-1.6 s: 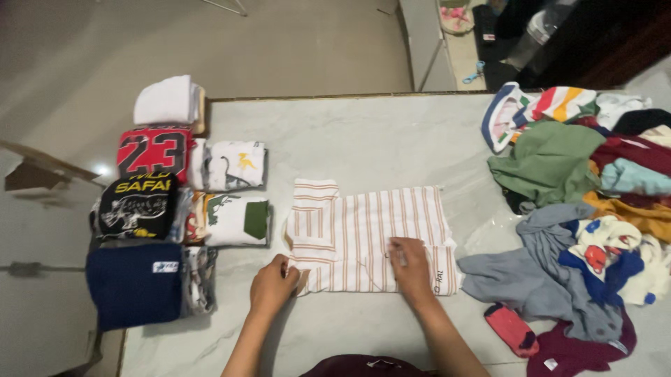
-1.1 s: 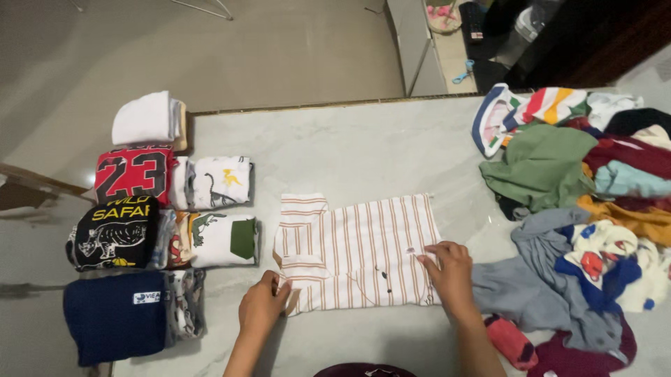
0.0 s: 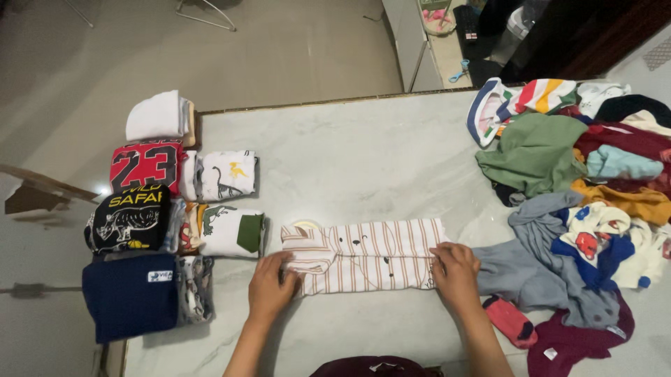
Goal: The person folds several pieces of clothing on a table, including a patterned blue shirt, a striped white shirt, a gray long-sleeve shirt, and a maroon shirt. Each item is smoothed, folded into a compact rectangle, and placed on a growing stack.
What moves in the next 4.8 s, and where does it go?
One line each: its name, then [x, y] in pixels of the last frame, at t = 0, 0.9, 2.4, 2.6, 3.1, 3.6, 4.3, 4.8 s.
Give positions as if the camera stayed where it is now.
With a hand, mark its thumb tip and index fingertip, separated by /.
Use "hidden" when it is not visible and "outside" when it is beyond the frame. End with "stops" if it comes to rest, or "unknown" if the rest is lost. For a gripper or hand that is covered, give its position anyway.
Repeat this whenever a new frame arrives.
white shirt with brown stripes: [365, 257] [369, 258] [342, 251] [370, 267] [372, 276] [376, 283] stops
left hand: [292, 271]/[290, 255] [334, 268]/[323, 237] [330, 276]/[317, 255] [375, 312]/[375, 295] [367, 273]/[366, 244] [377, 275]/[368, 263] [365, 262]/[365, 262] [369, 273]/[367, 263]
right hand: [434, 260]/[433, 249] [436, 262]/[436, 254] [370, 266]/[371, 247] [388, 237]/[383, 218] [401, 284]/[417, 266] [396, 295]/[419, 288] [402, 303]/[397, 290] [402, 296]/[397, 284]

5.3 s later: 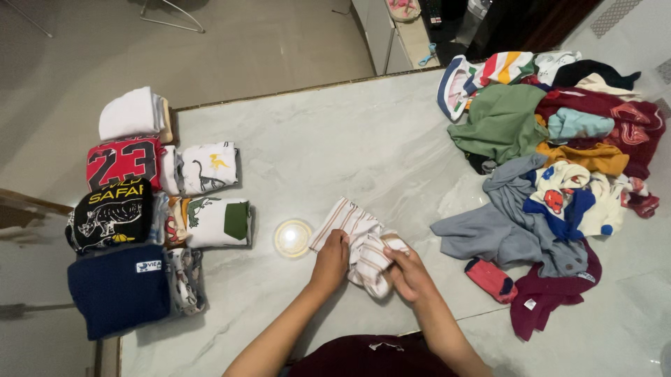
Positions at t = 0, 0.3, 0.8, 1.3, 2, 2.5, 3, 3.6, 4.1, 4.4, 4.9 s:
white shirt with brown stripes: [360, 246] [348, 234] [339, 226] [346, 213] [337, 205] [332, 210] [336, 225] [315, 219] [219, 156] [211, 152] [219, 163]
folded white dinosaur-print garment: [208, 169] [208, 169] [208, 169] [208, 169] [208, 169] [208, 169] [208, 169] [208, 169] [208, 169] [236, 170] [284, 172]
left hand: [348, 240]/[345, 239] [339, 244]/[341, 239] [345, 240]/[346, 237] [341, 222]/[339, 217] [345, 211]/[344, 208] [359, 228]/[356, 228] [359, 261]/[337, 215] [299, 238]/[290, 222] [206, 172]/[173, 164] [203, 163]/[186, 153] [209, 175]/[188, 163]
right hand: [387, 248]/[380, 238] [363, 249]/[355, 238] [337, 274]/[338, 259] [337, 268]/[334, 241] [338, 252]/[336, 229] [331, 249]/[330, 237] [370, 236]/[355, 217] [324, 210]/[326, 184] [247, 148]/[251, 140] [238, 149]/[245, 141] [253, 167]/[249, 158]

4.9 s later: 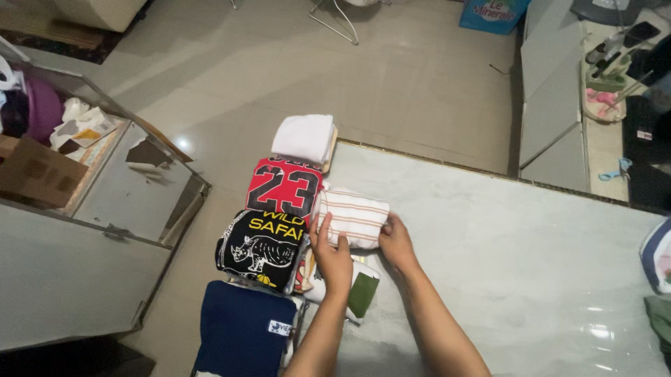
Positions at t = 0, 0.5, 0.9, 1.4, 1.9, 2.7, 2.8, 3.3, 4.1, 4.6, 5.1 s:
white shirt with brown stripes: [352, 218] [423, 264] [428, 272] [411, 255] [363, 208] hidden hidden hidden hidden hidden hidden
folded white dinosaur-print garment: [406, 251] [463, 284] [514, 298] [434, 277] [395, 225] [342, 217] stops
left hand: [343, 234]/[330, 214] [407, 273]/[401, 248] [413, 281]/[406, 257] [420, 279]/[402, 255] [387, 238]/[358, 208] [442, 307]/[431, 269] [472, 340]/[465, 301] outside outside [526, 360]/[541, 358] [396, 350]/[396, 339]
right hand: [379, 232]/[379, 219] [478, 288]/[471, 284] [530, 302]/[553, 290] [456, 281]/[482, 272] [404, 226]/[410, 215] [464, 309]/[454, 300] [490, 340]/[480, 329] outside outside outside outside

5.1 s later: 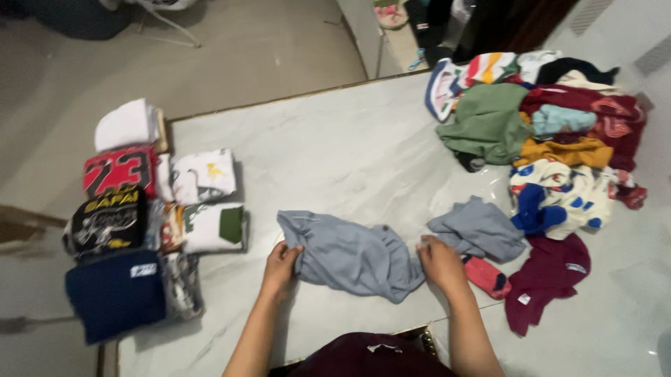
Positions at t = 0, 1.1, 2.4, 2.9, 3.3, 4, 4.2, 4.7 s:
gray T-shirt: [351, 257] [344, 250] [343, 247] [353, 266] [352, 240] [355, 241] [348, 240] [350, 249]
left hand: [299, 249]/[300, 244] [261, 269]/[249, 261] [251, 317]/[271, 288] [308, 237]/[292, 219] [311, 213]/[285, 193] [300, 247]/[292, 222] [289, 277]/[290, 249] [297, 343]/[302, 314]
right hand: [418, 247]/[423, 239] [406, 231]/[411, 216] [468, 265]/[445, 239] [375, 184]/[385, 181] [415, 157]/[429, 140] [405, 250]/[404, 224] [421, 275]/[420, 253] [453, 337]/[443, 329]

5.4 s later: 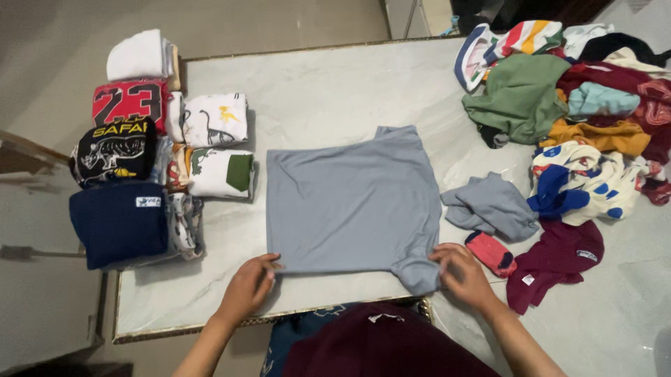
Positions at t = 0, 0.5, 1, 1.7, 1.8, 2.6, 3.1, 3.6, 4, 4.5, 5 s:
gray T-shirt: [353, 209] [343, 192] [345, 193] [347, 189] [346, 191] [347, 188] [346, 188] [342, 188] [347, 185] [350, 189] [352, 193]
left hand: [272, 274]/[271, 270] [270, 215]/[271, 220] [270, 211]/[269, 211] [291, 196]/[284, 186] [333, 188]/[331, 183] [384, 168]/[380, 167] [382, 170]/[373, 159] [381, 175]/[384, 169] [380, 182]/[388, 169] [323, 167]/[332, 149] [284, 161]/[283, 154]
right hand: [443, 273]/[447, 270] [413, 214]/[421, 219] [412, 192]/[413, 193] [413, 200]/[424, 192] [406, 205]/[423, 192] [406, 206]/[421, 196] [401, 173]/[410, 173] [400, 182]/[408, 152] [414, 184]/[415, 177] [430, 166]/[427, 161] [408, 150]/[418, 145]

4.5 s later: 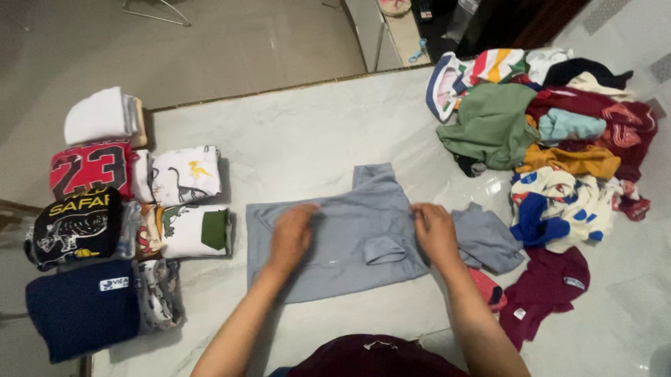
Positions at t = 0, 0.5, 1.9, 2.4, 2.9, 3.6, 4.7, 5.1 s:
gray T-shirt: [338, 243] [332, 247] [329, 276] [331, 278] [318, 281] [331, 276] [300, 299] [300, 299]
small gray shorts: [485, 239] [485, 239] [485, 239] [485, 239] [485, 239] [485, 239] [354, 252] [362, 250]
left hand: [307, 225]/[314, 207] [265, 222]/[264, 215] [363, 282]/[365, 273] [354, 261]/[351, 247] [259, 285]/[246, 273] [315, 271]/[308, 252] [323, 245]/[322, 235] [346, 263]/[334, 229]
right hand: [418, 214]/[414, 209] [394, 197]/[403, 191] [411, 289]/[403, 286] [388, 243]/[398, 227] [316, 275]/[317, 245] [374, 252]/[379, 226] [384, 268]/[385, 244] [386, 256]/[385, 233]

